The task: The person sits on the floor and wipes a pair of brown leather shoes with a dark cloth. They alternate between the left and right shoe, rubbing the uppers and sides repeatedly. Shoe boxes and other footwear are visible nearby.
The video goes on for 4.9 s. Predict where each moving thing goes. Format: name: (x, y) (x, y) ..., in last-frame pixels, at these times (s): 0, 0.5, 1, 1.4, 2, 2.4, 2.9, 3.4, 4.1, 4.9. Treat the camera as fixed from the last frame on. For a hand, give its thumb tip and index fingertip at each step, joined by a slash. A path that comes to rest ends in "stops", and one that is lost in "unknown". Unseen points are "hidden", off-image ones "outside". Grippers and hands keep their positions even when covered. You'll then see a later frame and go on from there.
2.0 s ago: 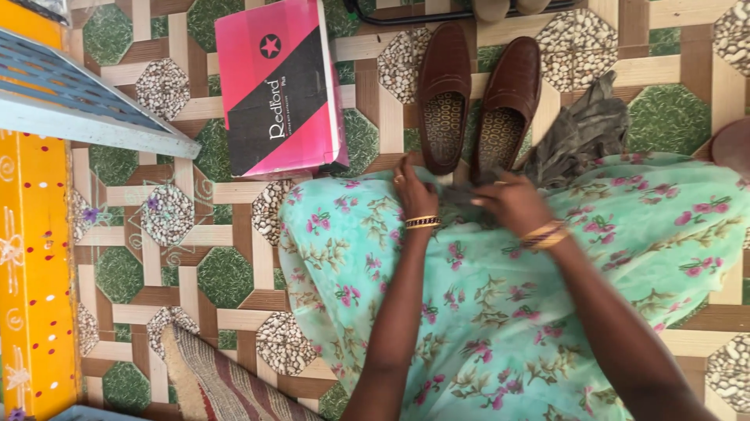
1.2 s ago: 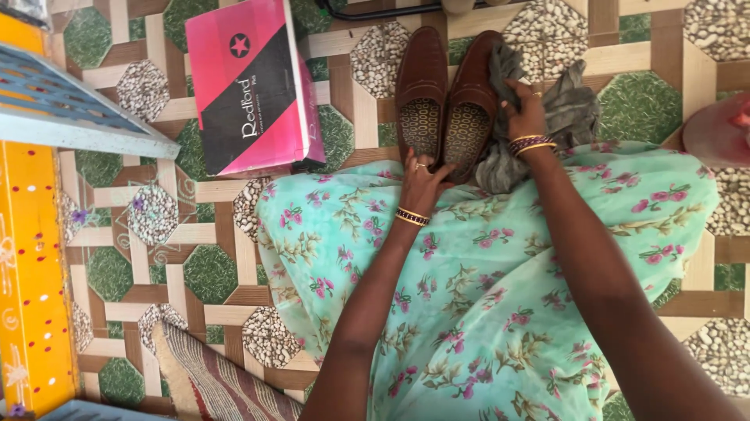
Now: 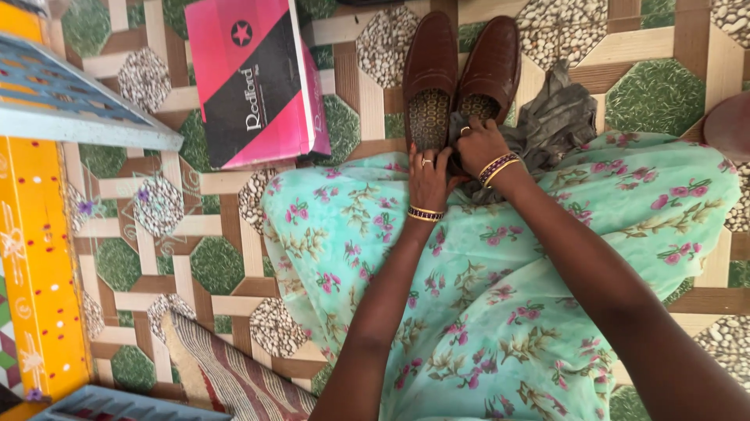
dark grey cloth: (548, 126) (547, 127) (529, 149) (542, 129) (535, 142) (528, 133) (503, 135) (488, 133) (480, 118) (515, 124)
brown leather loafer: (429, 84) (430, 93) (426, 93) (429, 93) (431, 95) (437, 97) (430, 99) (422, 98) (421, 100) (429, 77)
brown leather loafer: (487, 84) (488, 92) (486, 94) (487, 86) (491, 94) (485, 101) (481, 108) (485, 73) (490, 53) (490, 77)
left hand: (461, 178)/(447, 148) (464, 178)/(441, 148) (445, 169)/(450, 147) (461, 177)/(463, 147) (456, 164)/(416, 132) (447, 166)/(411, 124) (463, 170)/(406, 124) (470, 176)/(440, 135) (470, 172)/(442, 137) (468, 169)/(449, 140)
right hand: (463, 153)/(467, 148) (458, 154)/(466, 156) (552, 112)/(546, 113) (490, 143)/(499, 121) (567, 104)/(578, 92) (519, 69)/(522, 47) (514, 91)/(494, 73) (426, 67)/(413, 50) (422, 34)/(414, 25) (411, 104)/(407, 104)

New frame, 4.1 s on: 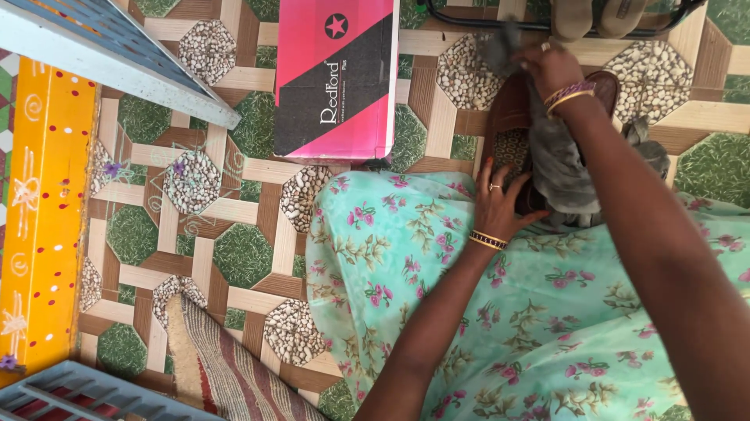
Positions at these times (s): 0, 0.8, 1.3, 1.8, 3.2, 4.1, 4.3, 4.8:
dark grey cloth: (560, 164) (594, 176) (578, 189) (600, 172) (682, 161) (689, 169) stops
brown leather loafer: (510, 134) (525, 113) (522, 110) (513, 129) (519, 129) (520, 142) (520, 143) (522, 134)
brown leather loafer: (595, 103) (588, 125) (593, 114) (599, 118) (572, 151) (570, 162) (571, 163) (574, 150)
left hand: (546, 215)/(524, 175) (545, 212)/(531, 179) (548, 219)/(539, 181) (544, 219)/(523, 203) (553, 212)/(527, 196) (551, 223)/(524, 212) (553, 222)/(528, 206) (559, 211)/(532, 190)
right hand: (521, 69)/(513, 59) (487, 135)/(481, 133) (510, 123)/(496, 120) (543, 88)/(537, 67) (592, 122)/(587, 104) (603, 94)/(611, 77) (604, 94)/(622, 74) (611, 109)/(628, 95)

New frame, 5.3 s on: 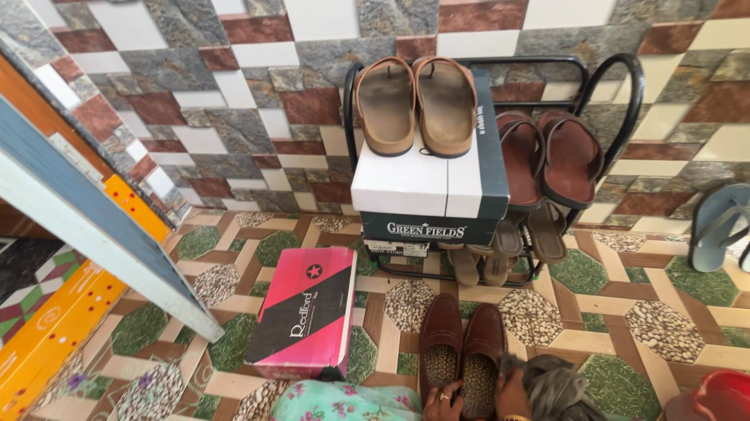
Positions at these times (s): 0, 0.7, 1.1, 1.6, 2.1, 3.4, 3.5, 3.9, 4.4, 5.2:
dark grey cloth: (553, 388) (517, 396) (511, 372) (545, 411) (529, 415) (497, 403) (498, 402) (477, 352) (479, 376) (496, 378)
brown leather loafer: (483, 357) (481, 354) (477, 358) (479, 360) (482, 354) (480, 345) (480, 345) (480, 337) (480, 327) (498, 327)
left hand: (475, 402)/(460, 397) (486, 414)/(460, 401) (472, 403)/(458, 401) (467, 394)/(457, 398) outside/(460, 402) stops
right hand: (501, 363)/(512, 360) (525, 359)/(521, 361) (500, 331)/(510, 319) (493, 377)/(506, 379) (481, 400)/(496, 408) (413, 384)/(413, 385) (416, 398)/(412, 393) (455, 296)/(457, 300) (450, 322)/(441, 302) (517, 379)/(511, 358)

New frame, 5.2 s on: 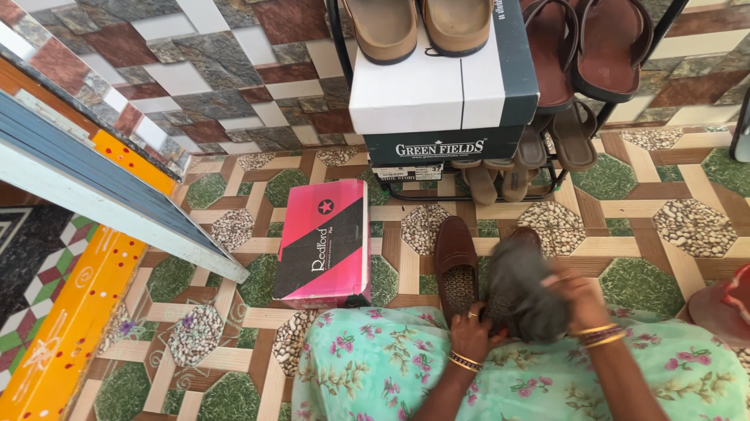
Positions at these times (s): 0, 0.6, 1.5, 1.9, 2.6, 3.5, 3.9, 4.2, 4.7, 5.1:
dark grey cloth: (523, 292) (547, 296) (555, 315) (535, 325) (519, 280) (556, 269) (534, 281) (527, 281) (535, 280) (535, 284)
brown leather loafer: (523, 243) (506, 291) (504, 272) (502, 272) (502, 247) (501, 276) (498, 281) stops
right hand: (545, 291)/(537, 271) (511, 255)/(510, 242) (516, 308)/(520, 312) (525, 330)/(525, 330) (444, 264)/(443, 251) (590, 219)/(588, 213) (479, 257)/(476, 246) (489, 250)/(479, 237) (522, 243)/(513, 219) (530, 261)/(526, 237)

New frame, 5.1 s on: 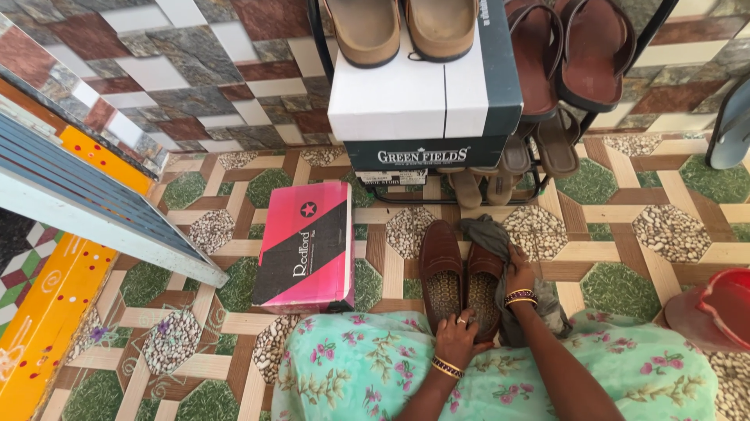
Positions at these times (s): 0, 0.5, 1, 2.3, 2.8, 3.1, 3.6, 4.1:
dark grey cloth: (518, 287) (517, 290) (529, 321) (526, 305) (540, 297) (530, 305) (545, 300) (542, 327)
right hand: (513, 264)/(509, 239) (510, 286)/(517, 263) (501, 321)/(509, 306) (494, 254)/(501, 236) (544, 239)/(557, 226) (495, 259)/(482, 244) (512, 264)/(514, 249) (497, 298)/(512, 297)

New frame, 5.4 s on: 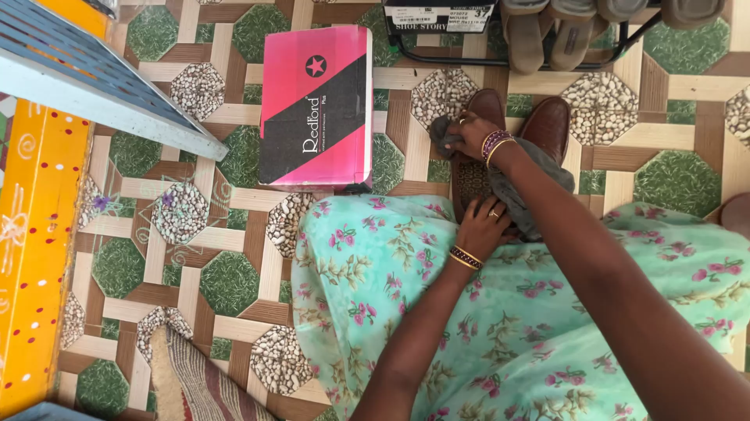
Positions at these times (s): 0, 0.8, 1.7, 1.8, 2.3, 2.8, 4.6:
dark grey cloth: (521, 185) (511, 201) (518, 185) (517, 193) (514, 180) (535, 188) (605, 177)
brown leather loafer: (475, 161) (478, 137) (476, 140) (475, 150) (474, 165) (473, 148) (476, 157)
brown leather loafer: (543, 138) (543, 134) (539, 139) (538, 141) (545, 135) (541, 137) (527, 159)
left hand: (511, 237)/(507, 217) (511, 236)/(509, 216) (512, 240)/(511, 222) (513, 238)/(511, 220) (513, 239)/(510, 223) (513, 237)/(511, 222) (513, 231)/(523, 214)
right hand: (451, 147)/(450, 133) (476, 169)/(470, 169) (466, 197)/(457, 190) (470, 209)/(460, 204) (479, 128)/(480, 108) (477, 180)/(466, 172) (641, 132)/(627, 122)

